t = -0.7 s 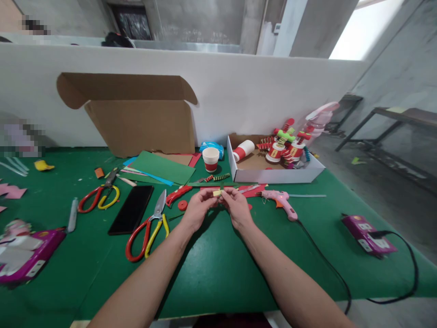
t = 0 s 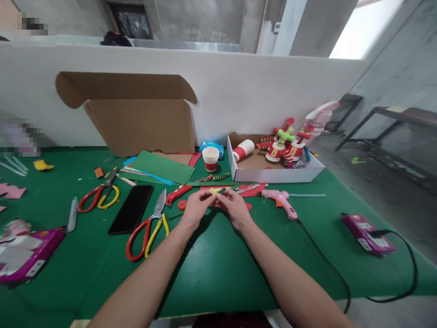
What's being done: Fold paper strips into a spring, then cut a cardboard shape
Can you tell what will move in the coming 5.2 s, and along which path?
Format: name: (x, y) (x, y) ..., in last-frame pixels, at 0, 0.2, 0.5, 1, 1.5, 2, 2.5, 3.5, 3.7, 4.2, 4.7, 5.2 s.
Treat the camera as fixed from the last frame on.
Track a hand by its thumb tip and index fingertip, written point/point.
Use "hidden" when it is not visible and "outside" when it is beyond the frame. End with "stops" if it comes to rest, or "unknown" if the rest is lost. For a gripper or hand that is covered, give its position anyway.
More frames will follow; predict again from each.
right hand: (215, 194)/(219, 195) (216, 194)/(219, 194) (213, 195)/(219, 197) (214, 196)/(216, 195) (213, 195)/(217, 196) (216, 193)/(219, 192) (213, 195)/(216, 193) (217, 193)/(220, 193) (215, 194)/(218, 194) (216, 194)/(219, 195) (216, 192)/(220, 193) (225, 182)/(223, 193)

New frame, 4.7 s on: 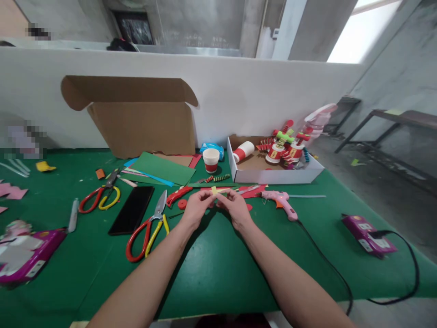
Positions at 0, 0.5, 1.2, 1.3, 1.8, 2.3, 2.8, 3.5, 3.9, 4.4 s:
right hand: (216, 193)/(220, 194) (225, 183)/(223, 193) (217, 196)/(218, 195) (217, 195)/(219, 195) (215, 197)/(215, 191) (214, 196)/(215, 193) (213, 199)/(212, 198) stops

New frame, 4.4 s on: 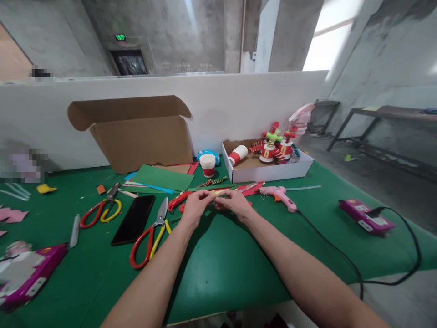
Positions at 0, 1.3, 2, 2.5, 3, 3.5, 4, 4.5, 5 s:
right hand: (211, 199)/(213, 198) (214, 195)/(217, 192) stops

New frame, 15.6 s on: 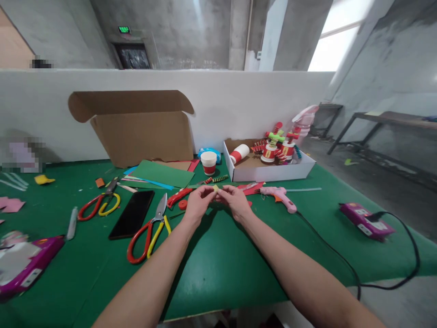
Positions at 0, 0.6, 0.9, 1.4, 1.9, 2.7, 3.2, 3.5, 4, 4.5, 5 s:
right hand: (215, 190)/(220, 190) (214, 190)/(220, 191) (214, 190)/(220, 191) (215, 189)/(221, 189) (214, 192)/(217, 189) (215, 190)/(219, 191) (221, 183)/(222, 189) (219, 189)/(220, 190) (217, 190)/(219, 190) stops

